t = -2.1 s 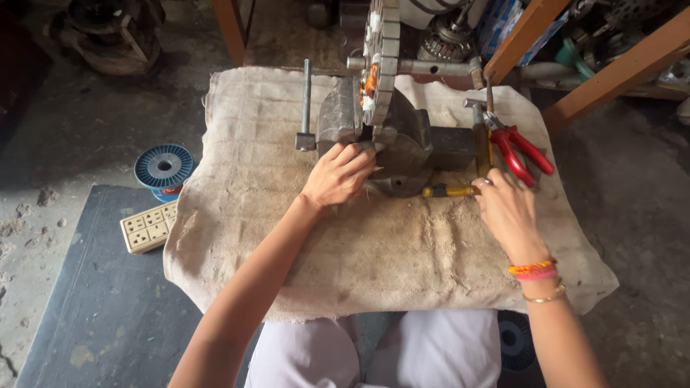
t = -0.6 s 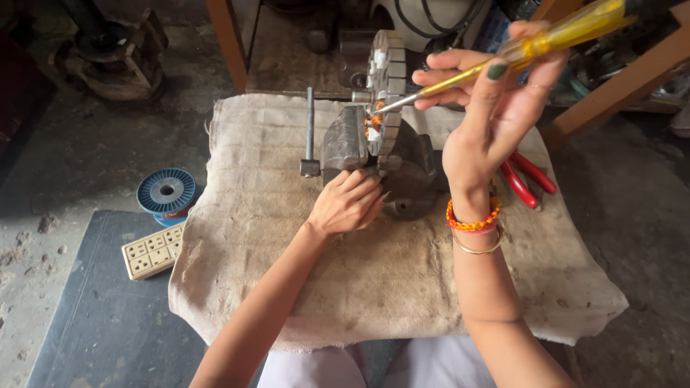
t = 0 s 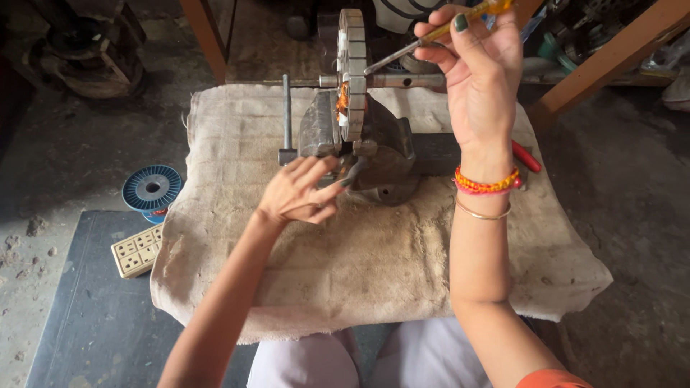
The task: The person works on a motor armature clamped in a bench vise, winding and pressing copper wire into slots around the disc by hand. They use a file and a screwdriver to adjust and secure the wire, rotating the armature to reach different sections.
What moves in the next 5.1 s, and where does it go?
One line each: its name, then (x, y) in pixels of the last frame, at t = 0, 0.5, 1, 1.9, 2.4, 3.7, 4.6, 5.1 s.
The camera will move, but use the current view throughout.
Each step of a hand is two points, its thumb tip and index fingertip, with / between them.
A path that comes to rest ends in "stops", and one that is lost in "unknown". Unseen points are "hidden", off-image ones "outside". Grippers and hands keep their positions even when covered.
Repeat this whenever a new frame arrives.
yellow-handled screwdriver: (466, 19) outside outside outside outside outside outside outside
left hand: (338, 198)/(348, 180) (227, 12)/outside outside outside outside outside outside outside
right hand: (465, 16)/outside outside outside outside outside outside outside outside

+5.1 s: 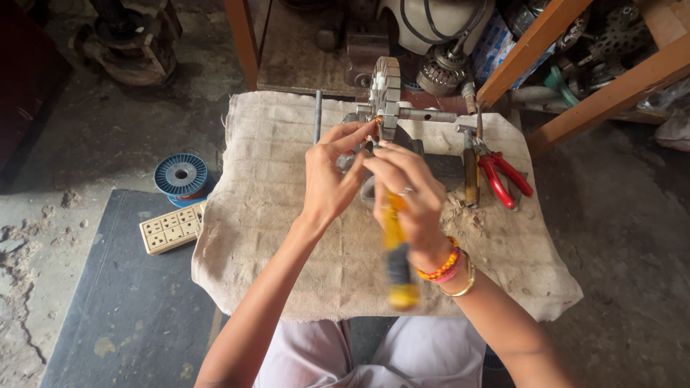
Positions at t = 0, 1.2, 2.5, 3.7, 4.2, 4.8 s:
yellow-handled screwdriver: (395, 224) (520, 186) (507, 191) (492, 196) (511, 200) (492, 212)
left hand: (364, 154)/(371, 118) (314, 183)/(306, 155) (313, 178)/(304, 149) stops
right hand: (378, 171)/(373, 159) (479, 165)/(483, 162) (473, 167)/(475, 167) (470, 171)/(472, 170) (480, 172)/(482, 170) (469, 179)/(473, 175)

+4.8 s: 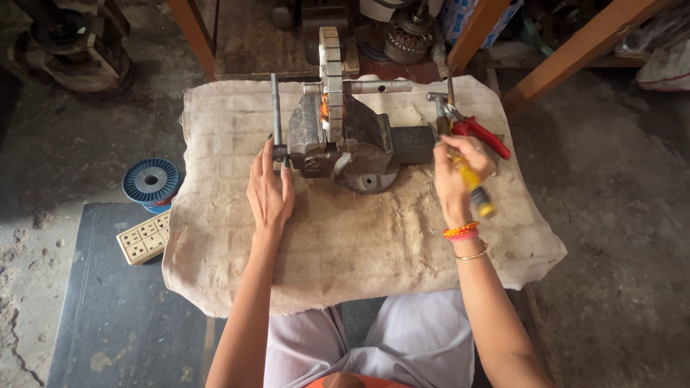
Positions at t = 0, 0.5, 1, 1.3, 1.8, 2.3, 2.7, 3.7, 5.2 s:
yellow-handled screwdriver: (467, 174) (473, 166) (359, 218) (316, 214) (309, 208) (354, 207) (322, 206) (443, 129) (438, 139)
left hand: (283, 170)/(269, 139) (283, 170)/(267, 140) (314, 119)/(317, 106) (323, 115)/(323, 98) (323, 117)/(322, 100) (325, 117)/(322, 102) (324, 120)/(323, 102) (323, 109)/(323, 103) (278, 196)/(203, 162)
right hand: (440, 144)/(443, 139) (429, 143)/(430, 137) (334, 172)/(330, 155) (310, 167)/(318, 162) (305, 164)/(315, 163) (329, 167)/(325, 150) (313, 165)/(318, 157) (452, 158)/(459, 158) (383, 77)/(385, 88)

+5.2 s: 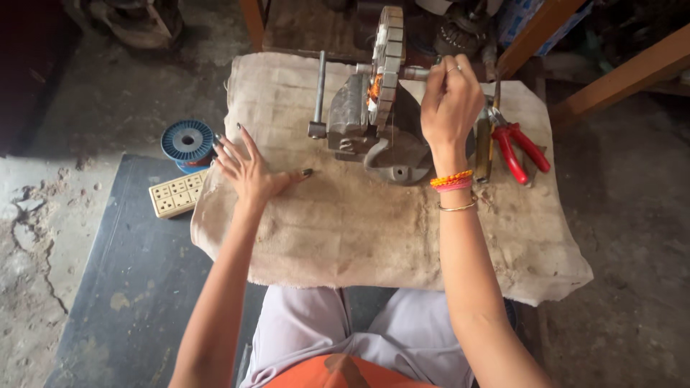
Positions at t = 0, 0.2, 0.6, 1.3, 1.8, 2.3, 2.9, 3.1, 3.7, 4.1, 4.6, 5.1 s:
left hand: (304, 174)/(235, 127) (280, 171)/(220, 105) (276, 124)/(239, 49) (359, 88)/(365, 76) (364, 90)/(368, 77) (375, 87)/(375, 77) (370, 91)/(373, 76) (372, 88)/(373, 78) (378, 92)/(374, 91) (373, 94)/(376, 82) (375, 86)/(374, 84) (371, 92)/(369, 93)

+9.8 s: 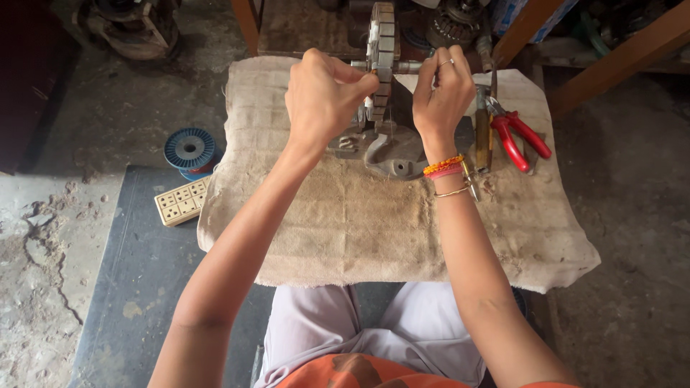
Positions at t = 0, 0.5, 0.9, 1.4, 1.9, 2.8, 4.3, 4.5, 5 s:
left hand: (370, 81)/(361, 82) (362, 78)/(360, 73) (355, 86)/(354, 80) (366, 82)/(365, 79) (359, 85)/(364, 79) (357, 88)/(364, 83) (371, 90)/(366, 81) (361, 90)/(360, 83) (364, 67)/(356, 1)
right hand: (434, 55)/(433, 71) (436, 55)/(435, 73) (436, 55)/(437, 73) (435, 56)/(435, 71) (434, 55)/(434, 72) (433, 54)/(433, 71) (432, 54)/(431, 71) (429, 52)/(428, 66) (396, 81)/(396, 55)

